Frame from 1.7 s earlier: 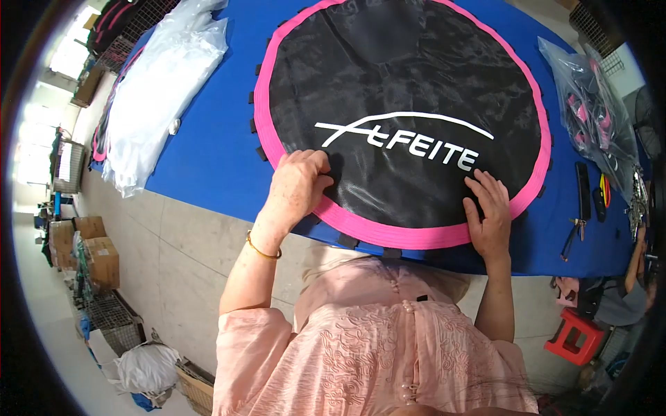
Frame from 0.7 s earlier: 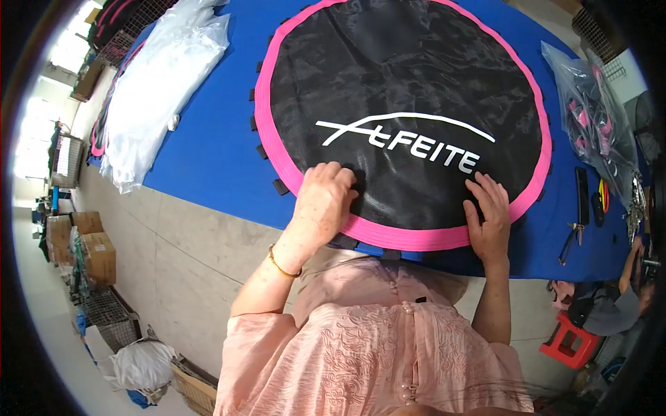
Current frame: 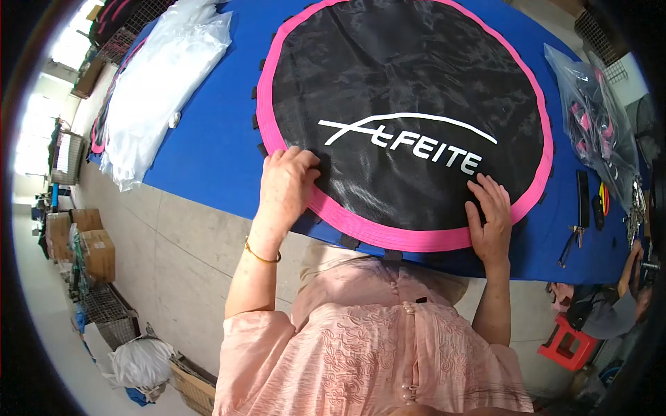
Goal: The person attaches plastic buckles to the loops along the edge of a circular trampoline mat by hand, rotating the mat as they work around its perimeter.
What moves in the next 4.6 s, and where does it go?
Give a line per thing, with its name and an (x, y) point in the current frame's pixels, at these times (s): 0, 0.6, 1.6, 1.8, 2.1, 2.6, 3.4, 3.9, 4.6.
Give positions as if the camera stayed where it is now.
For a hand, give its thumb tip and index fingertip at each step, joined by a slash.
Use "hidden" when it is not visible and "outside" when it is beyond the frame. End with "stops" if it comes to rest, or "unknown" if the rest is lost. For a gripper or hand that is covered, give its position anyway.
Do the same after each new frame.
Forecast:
small black scrubbing tool with a ring end: (317, 166) (319, 166) (369, 187) (388, 201) (371, 184) (402, 175) (434, 210) (437, 195) (431, 207)
left hand: (312, 174)/(316, 165) (314, 177)/(317, 167) (365, 198)/(370, 188) (382, 212)/(386, 201) (368, 192)/(370, 181) (398, 184)/(401, 174) (424, 221)/(436, 208) (431, 205)/(435, 192) (422, 217)/(427, 205)

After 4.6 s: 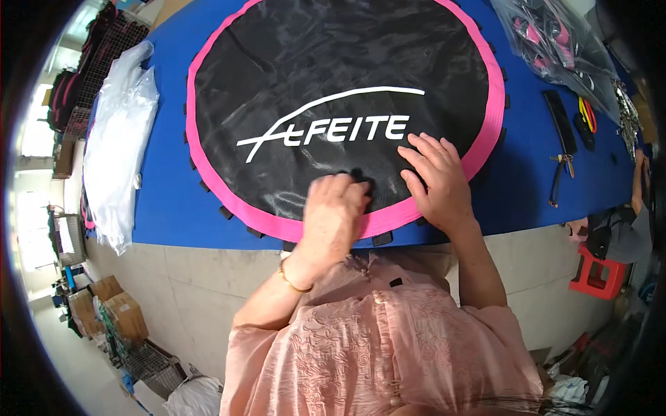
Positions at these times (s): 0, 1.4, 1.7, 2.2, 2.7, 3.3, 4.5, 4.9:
small black scrubbing tool with a ring end: (367, 188) (304, 194) (321, 200) (311, 210) (321, 201) (321, 197) (292, 164) (282, 151)
left hand: (362, 201)/(363, 187) (305, 205)/(303, 193) (317, 210)/(316, 199) (304, 219)/(305, 208) (316, 210)/(315, 200) (316, 207)/(314, 194) (264, 202)/(254, 186) (263, 203)/(254, 186)
right hand: (409, 172)/(405, 149) (408, 171)/(404, 149) (409, 170)/(405, 148) (408, 170)/(404, 148) (408, 170)/(404, 148) (409, 170)/(404, 149) (293, 167)/(287, 162) (285, 154)/(281, 150)

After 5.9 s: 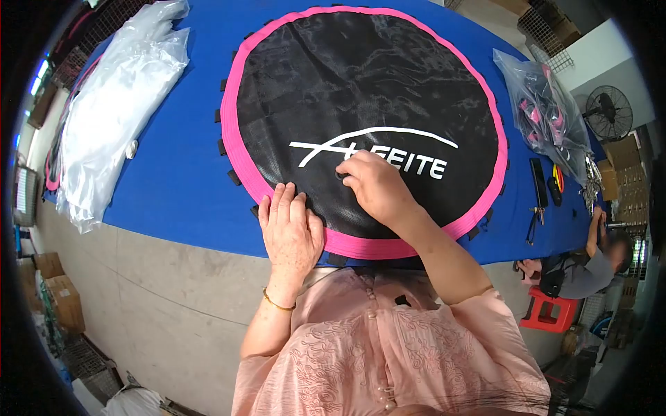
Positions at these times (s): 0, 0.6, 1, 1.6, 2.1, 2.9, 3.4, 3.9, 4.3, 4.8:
small black scrubbing tool with a ring end: (343, 175) (347, 178) (334, 211) (384, 188) (382, 205) (343, 215) (274, 170) (262, 146) (261, 134) (379, 97)
right hand: (347, 176)/(343, 167) (352, 179)/(347, 170) (341, 214)/(339, 204) (385, 191)/(385, 182) (388, 209)/(386, 202) (350, 219)/(346, 211) (281, 174)/(276, 169) (267, 150)/(262, 146) (266, 135)/(264, 130) (371, 101)/(373, 93)

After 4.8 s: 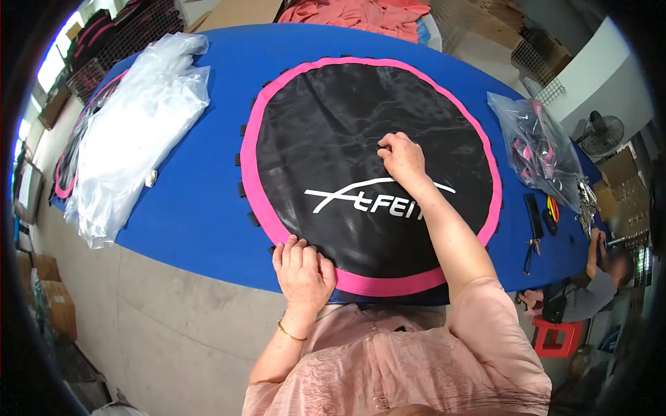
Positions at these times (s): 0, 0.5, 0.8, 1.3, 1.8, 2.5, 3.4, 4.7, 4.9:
small black scrubbing tool with a ring end: (385, 149) (390, 154) (456, 162) (383, 163) (471, 170) (399, 162) stops
left hand: (320, 256)/(314, 249) (318, 255)/(314, 249) (317, 255)/(314, 249) (316, 255)/(312, 250) (316, 255)/(312, 249) (328, 251)/(328, 247) unknown
right hand: (378, 152)/(380, 145) (387, 156)/(389, 150) (448, 162)/(450, 158) (385, 165)/(385, 160) (465, 169)/(468, 166) (397, 164)/(397, 159) stops

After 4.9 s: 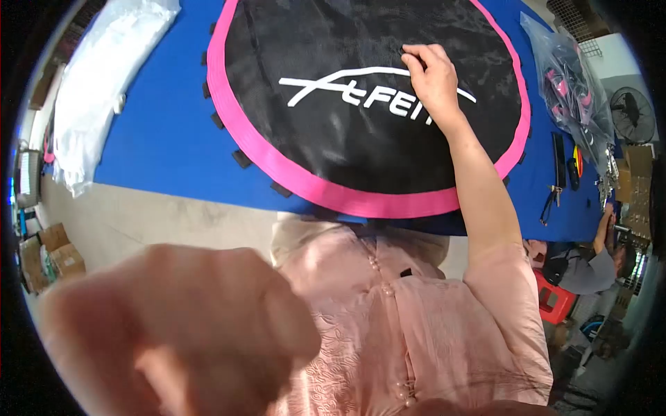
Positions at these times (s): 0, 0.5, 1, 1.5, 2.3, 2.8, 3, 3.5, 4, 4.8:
small black scrubbing tool with a ring end: (412, 56) (411, 56) (410, 55) (346, 70) (242, 71) (253, 63) (257, 54) (251, 76) (258, 108) (416, 187)
right hand: (407, 56)/(407, 47) (407, 56)/(408, 48) (407, 56)/(407, 48) (346, 69)/(343, 66) (244, 77)/(238, 69) (252, 70)/(248, 63) (255, 61)/(252, 54) (253, 77)/(249, 67) (262, 115)/(258, 105) (421, 190)/(422, 190)

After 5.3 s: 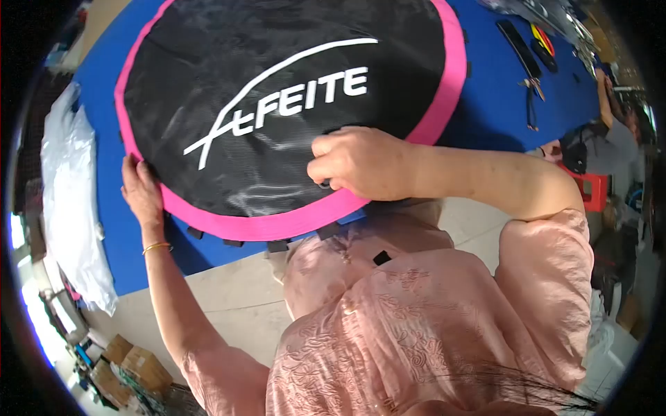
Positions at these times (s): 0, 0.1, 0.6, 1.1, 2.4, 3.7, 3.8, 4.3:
small black scrubbing tool with a ring end: (327, 183) (319, 185) (274, 197) (258, 209) (256, 206) (224, 200) (227, 202) (210, 194)
right hand: (338, 183)/(331, 180) (332, 188)/(324, 183) (286, 198)/(277, 195) (270, 207)/(259, 205) (260, 203)/(243, 203) (232, 201)/(220, 200) (233, 202)/(223, 200) (217, 198)/(207, 194)

